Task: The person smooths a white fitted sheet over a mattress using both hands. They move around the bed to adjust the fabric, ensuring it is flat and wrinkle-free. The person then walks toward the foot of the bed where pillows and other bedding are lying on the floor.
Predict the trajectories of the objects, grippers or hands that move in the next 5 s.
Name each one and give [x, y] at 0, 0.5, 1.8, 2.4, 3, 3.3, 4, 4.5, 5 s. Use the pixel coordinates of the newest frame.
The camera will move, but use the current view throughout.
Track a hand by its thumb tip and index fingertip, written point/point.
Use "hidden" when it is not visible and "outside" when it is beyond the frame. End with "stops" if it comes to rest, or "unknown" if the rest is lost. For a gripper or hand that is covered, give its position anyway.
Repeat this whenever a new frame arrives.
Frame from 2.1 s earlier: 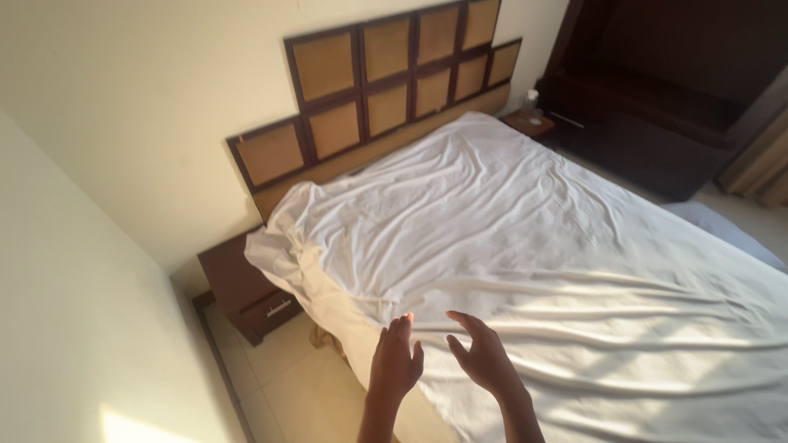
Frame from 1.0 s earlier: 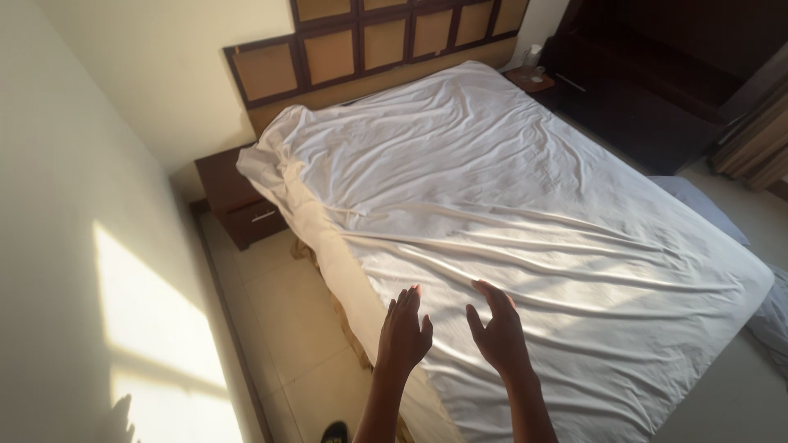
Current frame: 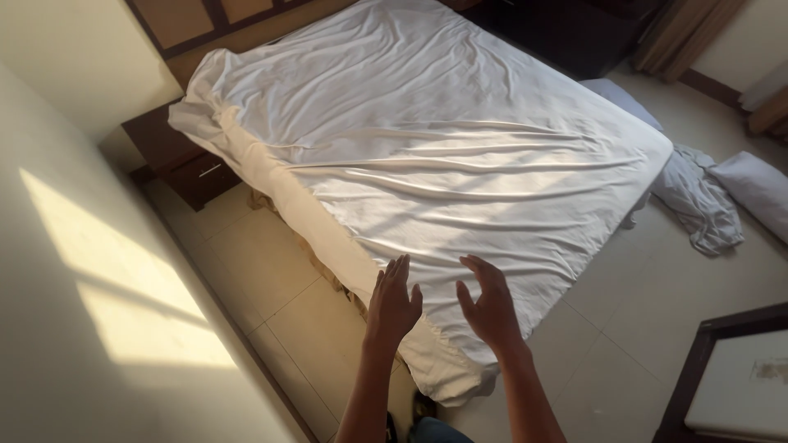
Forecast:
left hand: [414, 287]/[403, 256] [489, 313]/[479, 278] [545, 360]/[533, 323] [672, 362]/[651, 327] [720, 348]/[701, 312] [725, 332]/[707, 298] outside outside outside
right hand: [459, 286]/[464, 260] [545, 323]/[549, 295] [614, 374]/[615, 344] [770, 364]/[769, 337] outside outside outside outside outside

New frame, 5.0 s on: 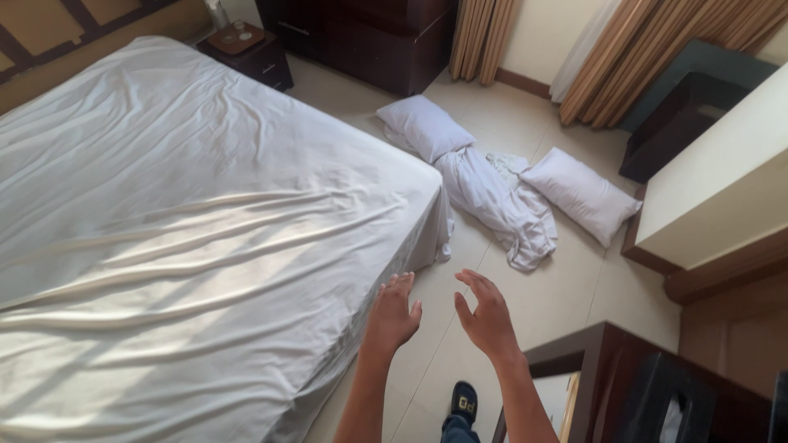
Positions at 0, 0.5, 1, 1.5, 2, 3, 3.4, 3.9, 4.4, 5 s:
left hand: [417, 301]/[408, 271] [475, 235]/[464, 213] [466, 176]/[455, 156] [481, 127]/[474, 111] [534, 96]/[530, 85] [513, 54]/[507, 46] [528, 30]/[523, 22] [541, 16]/[536, 8] [527, 8]/[524, 1] [520, 5]/outside
right hand: [457, 295]/[457, 276] [522, 204]/[522, 186] [500, 162]/[500, 145] [522, 122]/[523, 108] [573, 78]/[572, 65] [550, 36]/[549, 25] [563, 17]/[561, 7] outside outside outside

